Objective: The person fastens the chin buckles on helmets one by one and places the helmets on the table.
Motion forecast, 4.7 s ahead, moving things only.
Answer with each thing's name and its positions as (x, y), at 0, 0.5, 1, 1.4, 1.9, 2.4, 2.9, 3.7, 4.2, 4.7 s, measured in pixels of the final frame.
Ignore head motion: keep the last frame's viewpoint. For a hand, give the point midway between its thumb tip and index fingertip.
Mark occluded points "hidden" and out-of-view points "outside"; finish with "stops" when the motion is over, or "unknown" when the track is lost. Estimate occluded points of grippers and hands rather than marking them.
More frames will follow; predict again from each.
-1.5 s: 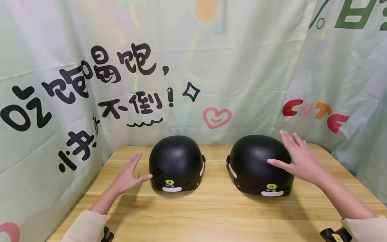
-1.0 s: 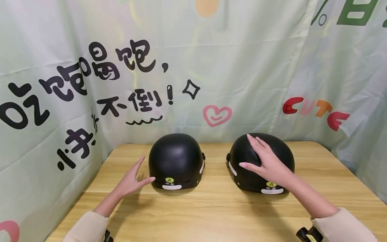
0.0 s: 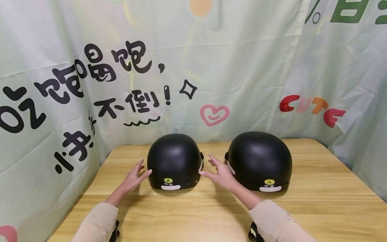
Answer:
black helmet with chin strap: (175, 161) (175, 161) (175, 162) (174, 162) (174, 162) (174, 158) (173, 152) (173, 145) (174, 142) (172, 145)
left hand: (149, 165) (152, 165) (153, 166) (153, 168) (153, 170) (152, 166) (150, 160) (150, 148) (150, 143) (150, 139)
right hand: (208, 163) (203, 170) (198, 169) (197, 168) (197, 168) (199, 164) (197, 155) (199, 147) (201, 142) (199, 140)

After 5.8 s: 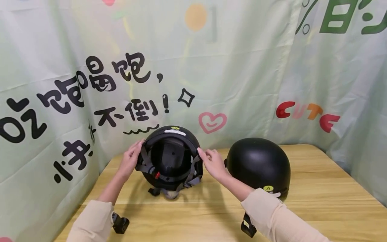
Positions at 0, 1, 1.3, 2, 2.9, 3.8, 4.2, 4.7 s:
black helmet with chin strap: (171, 158) (168, 170) (169, 167) (169, 165) (170, 168) (174, 165) stops
left hand: (146, 143) (145, 149) (146, 152) (145, 154) (151, 156) (170, 169) (174, 172) (174, 173)
right hand: (203, 156) (196, 153) (196, 154) (195, 159) (196, 158) (199, 150) (198, 149) (194, 150)

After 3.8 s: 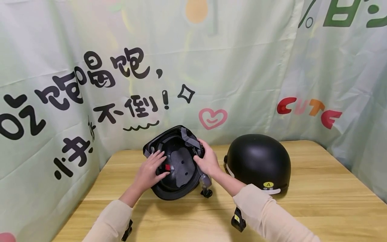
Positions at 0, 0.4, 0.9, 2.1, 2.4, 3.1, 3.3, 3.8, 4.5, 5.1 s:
left hand: (170, 166) (174, 169) (174, 170) (173, 173) (173, 176) (174, 172) (174, 171) (173, 166) (171, 158) (169, 153)
right hand: (200, 147) (198, 146) (194, 147) (187, 151) (186, 152) (193, 150) (196, 149) (201, 149) (204, 152) (203, 154)

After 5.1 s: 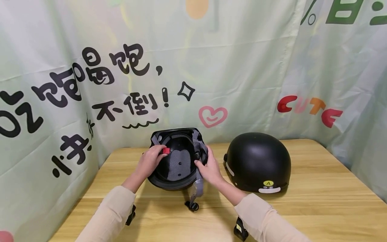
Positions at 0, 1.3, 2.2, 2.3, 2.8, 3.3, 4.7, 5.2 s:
right hand: (204, 152) (196, 202) (194, 203) (194, 203) (197, 203) (196, 204) (181, 138) (184, 143)

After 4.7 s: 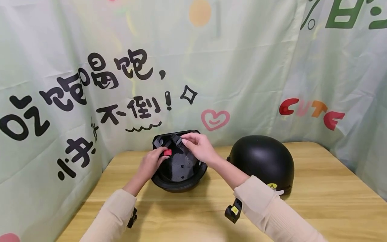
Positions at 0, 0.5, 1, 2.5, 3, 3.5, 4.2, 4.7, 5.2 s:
left hand: (171, 154) (171, 152) (173, 152) (175, 156) (174, 160) (174, 162) (175, 163) (176, 163) (174, 156)
right hand: (184, 140) (187, 145) (185, 152) (183, 157) (182, 160) (181, 163) (179, 163) (179, 164) (185, 155)

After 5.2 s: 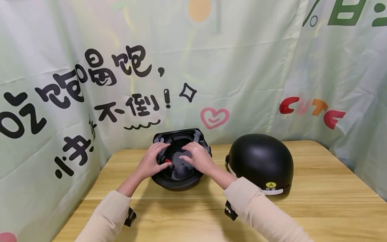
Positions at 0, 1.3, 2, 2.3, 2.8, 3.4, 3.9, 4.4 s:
black helmet with chin strap: (180, 159) (179, 159) (180, 167) (178, 170) (181, 167) (180, 160) (182, 154) (183, 146)
left hand: (173, 155) (158, 135) (161, 133) (157, 136) (158, 138) (160, 138) (163, 132) (161, 130)
right hand: (183, 154) (200, 138) (200, 137) (200, 139) (200, 137) (201, 130) (203, 130) (204, 131)

